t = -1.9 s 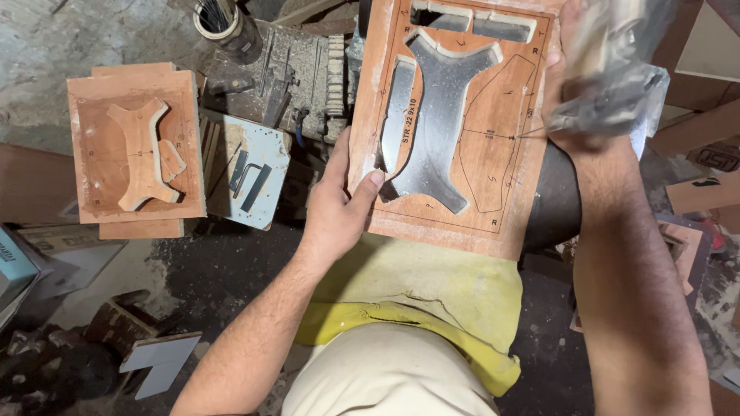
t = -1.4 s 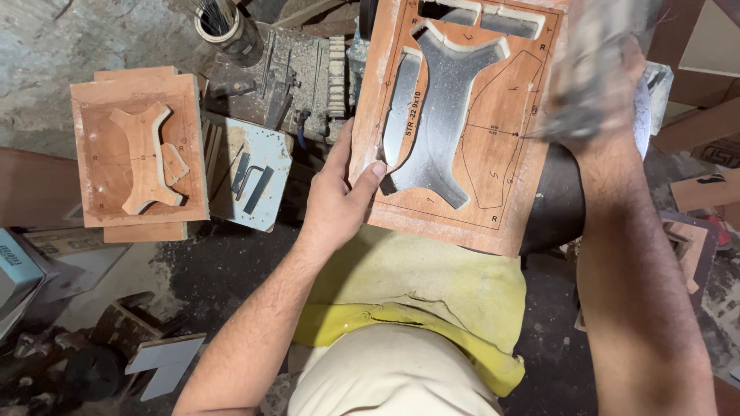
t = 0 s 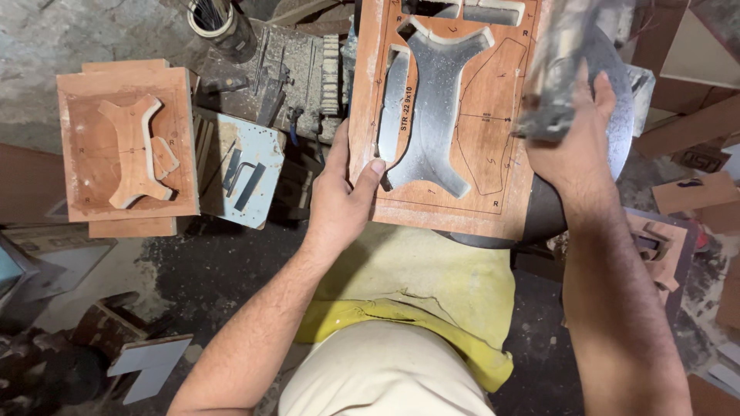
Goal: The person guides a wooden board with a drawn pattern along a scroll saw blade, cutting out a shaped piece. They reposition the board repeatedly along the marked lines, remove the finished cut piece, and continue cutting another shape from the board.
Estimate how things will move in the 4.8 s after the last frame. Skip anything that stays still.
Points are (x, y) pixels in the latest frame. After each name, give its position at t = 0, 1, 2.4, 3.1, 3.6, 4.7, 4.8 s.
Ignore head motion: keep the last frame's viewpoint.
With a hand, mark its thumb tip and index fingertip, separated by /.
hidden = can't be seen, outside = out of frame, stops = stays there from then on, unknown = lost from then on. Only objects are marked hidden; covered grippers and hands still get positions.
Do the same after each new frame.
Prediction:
wooden pattern board with cutouts: (446, 106) (449, 99) (458, 77) (471, 63) (477, 59) (487, 59) (487, 60)
left hand: (378, 164)/(345, 119) (383, 164)/(346, 123) (387, 130)/(353, 86) (394, 106)/(360, 61) (398, 90)/(378, 51) (401, 83)/(384, 47) (400, 82)/(385, 48)
right hand: (531, 106)/(550, 54) (571, 68)/(584, 23) (600, 49)/(622, 37) (611, 41)/(617, 59) (618, 44)/(624, 57) (532, 160)/(533, 138) (524, 171)/(531, 151)

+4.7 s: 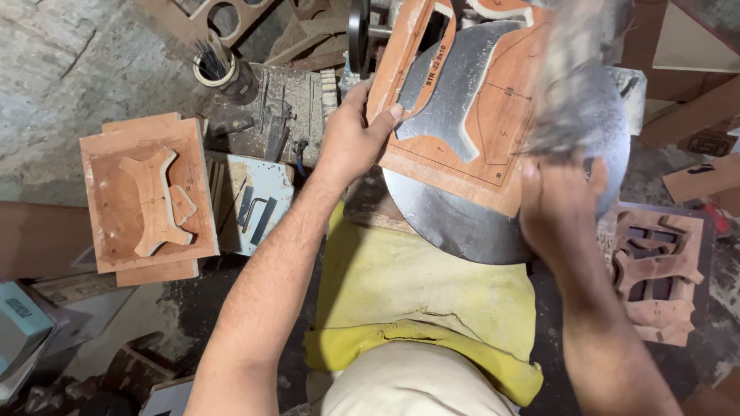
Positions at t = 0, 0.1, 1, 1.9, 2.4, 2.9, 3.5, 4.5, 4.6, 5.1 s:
wooden pattern board with cutouts: (476, 79) (477, 80) (474, 80) (437, 93) (411, 117) (401, 132) (405, 166) (405, 167) (405, 167) (406, 173)
left hand: (397, 110)/(377, 77) (396, 109)/(378, 78) (396, 110)/(377, 78) (495, 133)/(529, 100) (492, 135)/(516, 105) (483, 136)/(502, 100) (472, 149)/(493, 111) stops
right hand: (533, 169)/(531, 148) (526, 181)/(531, 161) (524, 175)/(524, 167) (527, 164)/(520, 130) (531, 160)/(525, 150) (520, 184)/(523, 172) (529, 179)/(532, 168) (534, 169)/(530, 150) stops

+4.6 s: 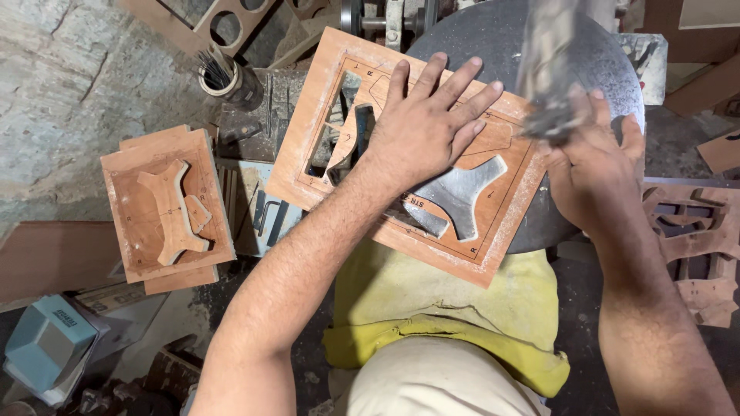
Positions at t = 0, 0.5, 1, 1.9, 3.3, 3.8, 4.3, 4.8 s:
wooden pattern board with cutouts: (410, 158) (411, 165) (411, 169) (420, 181) (478, 217) (500, 225) (501, 219) (503, 217)
left hand: (477, 126)/(497, 86) (478, 130)/(495, 88) (475, 129)/(488, 85) (469, 134)/(483, 88) (460, 174)/(456, 121) (465, 185)/(456, 133) stops
right hand: (546, 147)/(541, 130) (547, 152)/(544, 126) (544, 147)/(543, 116) (541, 145)/(535, 125) (545, 127)/(529, 113) (530, 116)/(529, 77) (535, 116)/(539, 88) (529, 106)/(537, 65)

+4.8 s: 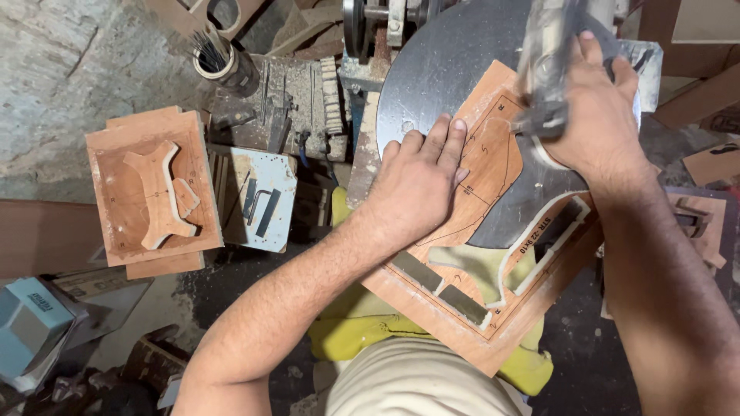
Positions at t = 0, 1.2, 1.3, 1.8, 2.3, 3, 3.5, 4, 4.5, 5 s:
wooden pattern board with cutouts: (497, 214) (498, 196) (498, 195) (499, 189) (500, 183) (502, 175) (509, 175) (507, 170) (512, 177) (517, 172)
left hand: (462, 175)/(457, 123) (463, 155)/(462, 102) (464, 154)/(463, 101) (466, 146)/(463, 93) (467, 139)/(464, 88) (468, 131)/(465, 80) (470, 129)/(491, 84) (471, 124)/(497, 90) (467, 133)/(490, 94) (468, 130)/(490, 90)
right hand: (527, 105)/(536, 65) (537, 98)/(565, 36) (542, 89)/(553, 48) (549, 98)/(556, 58) (552, 73)/(573, 20) (551, 50)/(561, 17) (530, 41)/outside (626, 10)/outside (555, 263)/(587, 224) (563, 257)/(594, 217)

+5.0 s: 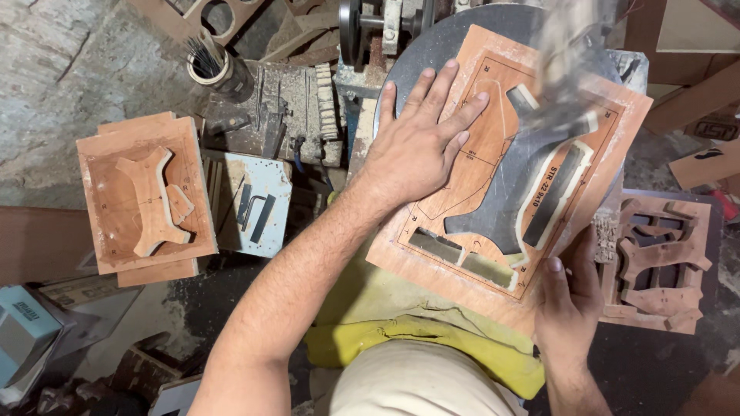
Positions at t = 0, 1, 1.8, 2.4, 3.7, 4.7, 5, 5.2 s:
wooden pattern board with cutouts: (509, 179) (518, 172) (522, 166) (523, 160) (524, 148) (526, 143) (524, 139) (525, 136)
left hand: (461, 137)/(482, 99) (461, 138)/(479, 96) (460, 135)/(473, 92) (460, 133)/(469, 89) (462, 128)/(470, 82) (464, 122)/(470, 74) (461, 123)/(465, 74) (461, 123)/(461, 72)
right hand: (554, 262)/(584, 223) (576, 246)/(599, 205) (588, 231)/(605, 186) (598, 220)/(611, 179) (601, 212)/(615, 176) (601, 202)/(618, 166) (605, 197)/(623, 165) (608, 191)/(631, 162)

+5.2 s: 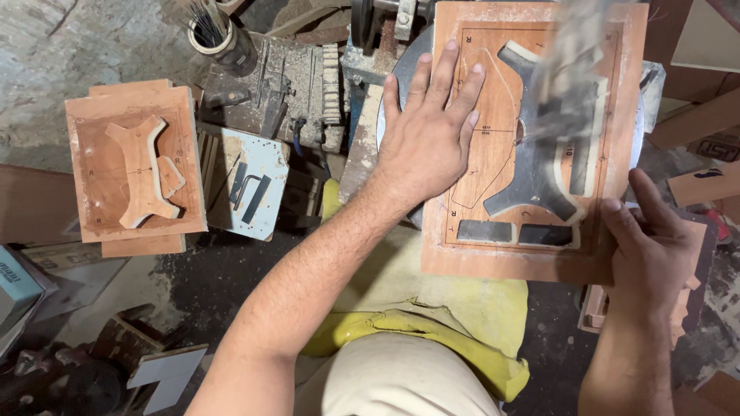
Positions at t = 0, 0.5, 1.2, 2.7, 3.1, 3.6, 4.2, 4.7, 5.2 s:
wooden pattern board with cutouts: (534, 139) (532, 132) (532, 123) (526, 115) (524, 116) (526, 111) (527, 102) (523, 96) (523, 90)
left hand: (470, 119)/(476, 66) (469, 117)/(473, 63) (470, 110)/(470, 58) (470, 123)/(474, 66) (471, 122)/(475, 65) (471, 117)/(473, 60) (475, 110)/(471, 52) (472, 106)/(468, 45) (469, 101)/(463, 42)
right hand: (613, 203)/(639, 175) (616, 192)/(648, 167) (627, 185)/(653, 163) (606, 179)/(632, 160) (602, 181)/(631, 160) (606, 170)/(627, 152) (614, 160)/(631, 140) (618, 154)/(635, 123) (616, 141)/(639, 112)

